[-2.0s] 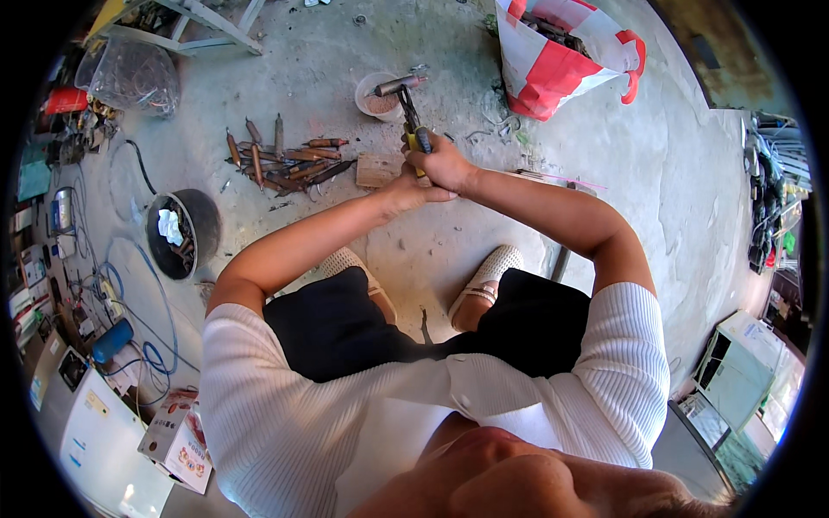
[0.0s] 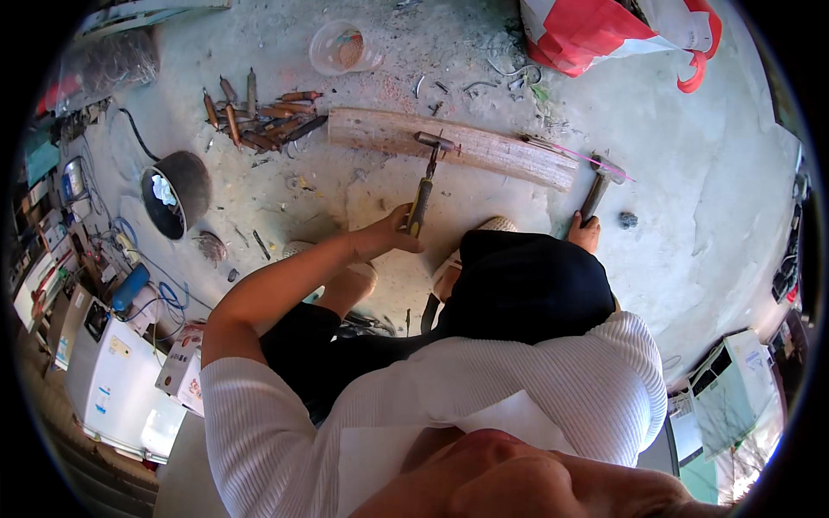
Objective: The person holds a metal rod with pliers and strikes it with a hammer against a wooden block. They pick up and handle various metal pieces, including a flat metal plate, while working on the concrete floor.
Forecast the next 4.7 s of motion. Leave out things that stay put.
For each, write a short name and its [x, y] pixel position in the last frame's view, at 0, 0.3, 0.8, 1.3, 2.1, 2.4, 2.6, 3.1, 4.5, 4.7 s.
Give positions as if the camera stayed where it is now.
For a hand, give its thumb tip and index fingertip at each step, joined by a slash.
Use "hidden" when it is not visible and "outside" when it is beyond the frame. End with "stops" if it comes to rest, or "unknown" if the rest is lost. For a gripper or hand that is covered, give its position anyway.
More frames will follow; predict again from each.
yellow and black pliers: [424, 192] [424, 188] [424, 182] [457, 169] [442, 169] stops
small sledge hammer: [597, 190] [600, 197] [607, 255] [542, 342] [459, 204] [449, 209] [473, 201] [475, 206] [465, 196] [477, 207]
dark metal cylinder tube: [435, 141] [434, 141] [444, 138] [470, 133] [453, 130] [450, 132] [452, 132] [446, 134] stops
left hand: [416, 245]/[419, 213] [418, 239]/[430, 221] [425, 211]/[425, 214] [461, 203]/[456, 202] [444, 206]/[441, 198] [444, 211]/[434, 199] [446, 211]/[438, 202] [442, 212]/[437, 209] stops
right hand: [576, 211]/[587, 220] [585, 214]/[585, 213] [598, 256]/[591, 267] [543, 355]/[544, 352] [471, 236]/[494, 197] [465, 223]/[478, 181] [489, 216]/[512, 172] [489, 229]/[509, 184] [477, 227]/[492, 187] [480, 244]/[496, 203]

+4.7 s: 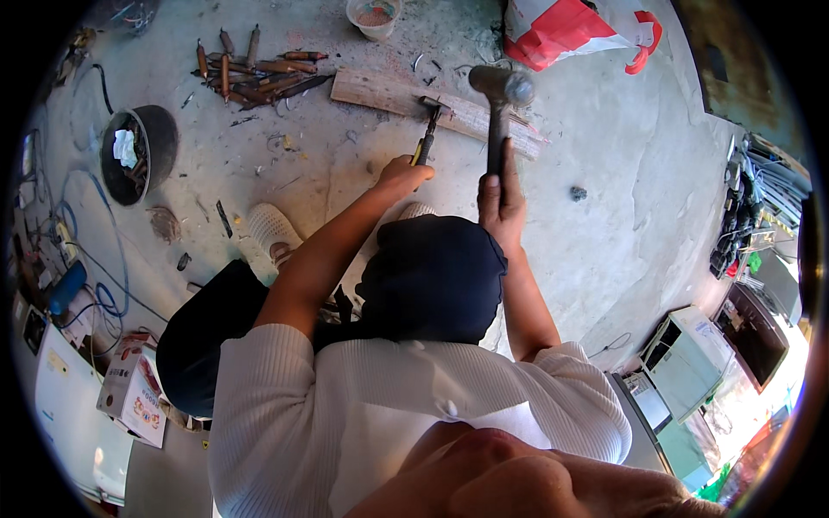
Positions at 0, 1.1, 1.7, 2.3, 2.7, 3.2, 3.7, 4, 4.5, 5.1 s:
yellow and black pliers: [426, 140] [426, 144] [426, 145] [424, 141] [416, 140] [414, 145] [410, 148] stops
small sledge hammer: [497, 136] [467, 131] [479, 129] [471, 141] [489, 186] [487, 221] stops
dark metal cylinder tube: [435, 105] [433, 107] [436, 108] [433, 104] [431, 105] [430, 106] [427, 108] [419, 106] stops
thin pink stick: [553, 130] [553, 130] [553, 130] [553, 130] [553, 130] [553, 130] [553, 130] [562, 132] [592, 171] [526, 147]
left hand: [430, 172]/[420, 176] [426, 172]/[419, 174] [428, 172]/[418, 176] [423, 170]/[415, 177] [419, 167]/[411, 175] [416, 169]/[413, 171] [410, 176]/[408, 170] [404, 173]/[403, 168] stops
right hand: [489, 178]/[504, 142] [470, 169]/[477, 141] [477, 167]/[487, 136] [468, 179]/[479, 147] [477, 215]/[491, 202] [510, 210]/[511, 212] [538, 126]/[531, 136] [547, 129]/[543, 133] [578, 170]/[575, 166] [514, 157]/[525, 160]

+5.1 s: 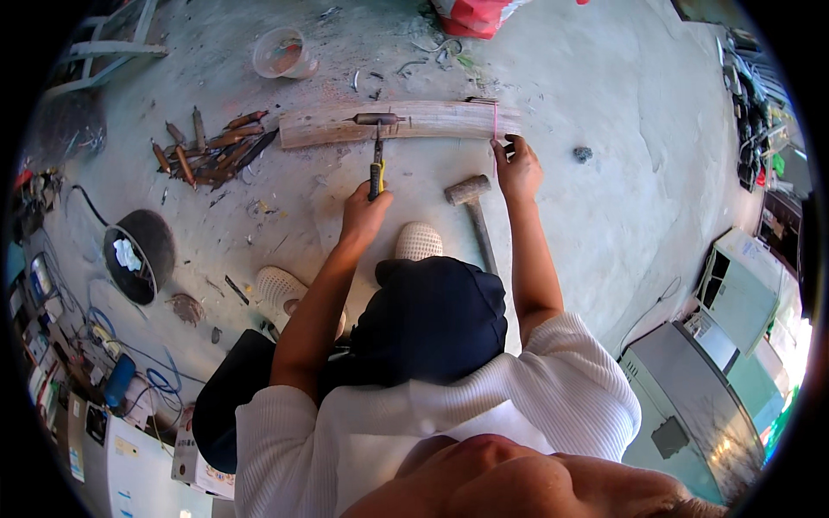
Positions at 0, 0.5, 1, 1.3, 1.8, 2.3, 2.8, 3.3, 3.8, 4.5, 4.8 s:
yellow and black pliers: [377, 167] [375, 153] [376, 137] [367, 109] [336, 75] [321, 56] [326, 61] [312, 47] [303, 49] [296, 42] [310, 36]
dark metal cylinder tube: [376, 118] [358, 107] [354, 98] [327, 75] [278, 66] [269, 46] [261, 38] [266, 44] [268, 44] [260, 44] [258, 43]
left hand: [386, 194]/[385, 189] [378, 165]/[387, 164] [394, 158]/[382, 141] [335, 118]/[315, 111] [281, 73]/[275, 72] [267, 62]/[256, 66] [259, 53]/[248, 58] [267, 58]/[253, 56] [268, 58]/[255, 55] [267, 61]/[253, 59] [269, 55]/[264, 56]
right hand: [495, 142]/[509, 140] [374, 217]/[381, 162] [374, 167]/[381, 149] [367, 134]/[377, 119] [347, 95]/[356, 87] [336, 76]/[343, 66] [337, 86]/[350, 72] [317, 76]/[334, 65] [304, 76]/[324, 69] [297, 71]/[314, 46] [312, 62]/[331, 35]

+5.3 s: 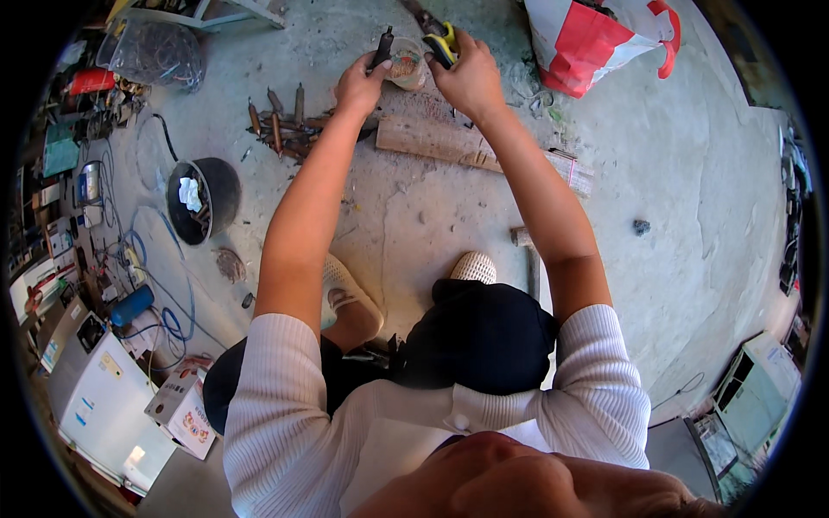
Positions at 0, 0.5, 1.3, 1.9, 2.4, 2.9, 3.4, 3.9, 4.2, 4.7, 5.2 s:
yellow and black pliers: [434, 34] [428, 33] [419, 54] [415, 68] [421, 66] [421, 63] [414, 56] [415, 55] [418, 58] [422, 59] [421, 64]
dark metal cylinder tube: [383, 48] [387, 42] [385, 45] [382, 46] [390, 45] [387, 40] [379, 38] [380, 42] [386, 39] [391, 34] [394, 33]
left hand: [388, 63]/[376, 55] [393, 58]/[382, 52] [379, 49]/[367, 47] [376, 49]/[371, 43] [381, 48]/[376, 39] [375, 44]/[383, 44] [371, 47]/[382, 45] [370, 49]/[382, 49] [376, 40]/[375, 34] [378, 36]/[374, 26] [386, 37]/[384, 22]
right hand: [428, 57]/[454, 31] [424, 63]/[448, 28] [411, 77]/[428, 67] [408, 85]/[409, 73] [409, 80]/[407, 69] [406, 80]/[416, 53] [404, 73]/[405, 50] [404, 70]/[401, 48] [405, 75]/[405, 61] [405, 71]/[402, 61] [412, 67]/[405, 56]

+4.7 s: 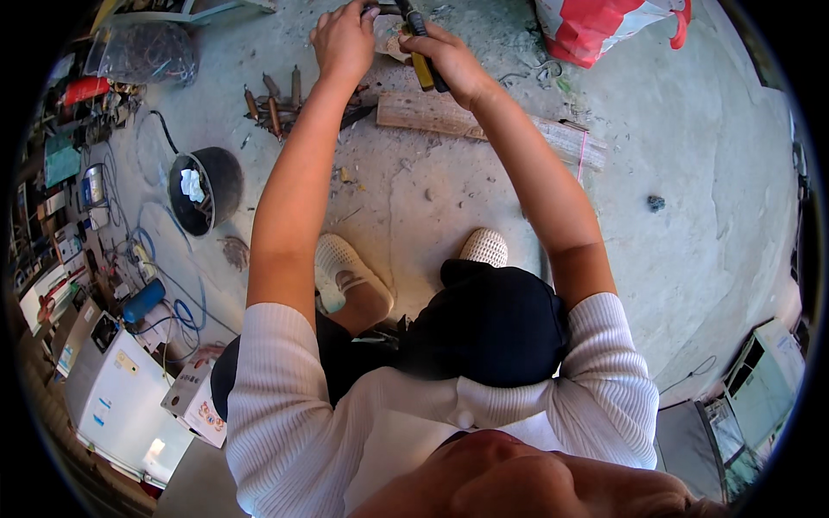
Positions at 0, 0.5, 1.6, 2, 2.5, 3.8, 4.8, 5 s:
yellow and black pliers: [417, 32] [416, 37] [427, 32] [432, 30] [438, 27] [417, 38] [423, 37] [423, 37]
dark metal cylinder tube: [383, 9] [385, 8] [372, 17] [376, 17] [382, 14] [365, 14] stops
left hand: [369, 12]/[364, 2] [377, 12]/outside [362, 25]/[378, 23] [369, 23]/[383, 20] [371, 18]/[374, 15] [366, 15]/[363, 7] stops
right hand: [400, 45]/[397, 36] [407, 41]/[399, 30] [409, 39]/[407, 20] [410, 46]/[419, 16] [418, 30]/outside [403, 49]/[406, 24] [406, 45]/[413, 11] [404, 49]/[403, 23]

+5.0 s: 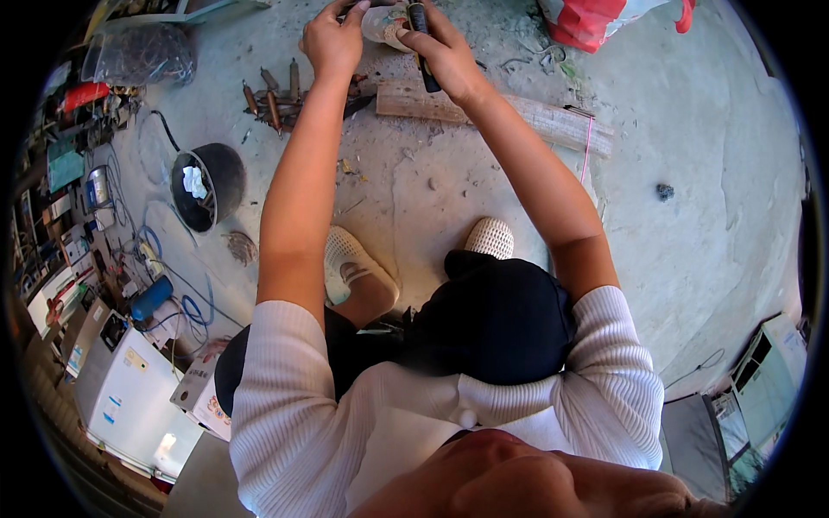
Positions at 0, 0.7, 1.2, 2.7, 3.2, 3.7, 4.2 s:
yellow and black pliers: [418, 23] [425, 20] [419, 30] [437, 92] [465, 111] [448, 140] [436, 135]
grey metal cylinder tube: [294, 79] [294, 79] [294, 79] [294, 79] [294, 79] [295, 74] [391, 86]
left hand: [361, 4]/[353, 1] [343, 11]/[350, 13] [347, 13]/[362, 16] [455, 170]/[437, 141] [308, 80]/[292, 84] [301, 87]/[294, 89] [385, 99]/[386, 90]
right hand: [399, 36]/[397, 10] [403, 28]/outside [410, 43]/[434, 4] [431, 123]/[428, 115] [446, 133]/[441, 134] [436, 163]/[435, 159] [434, 170]/[436, 159]

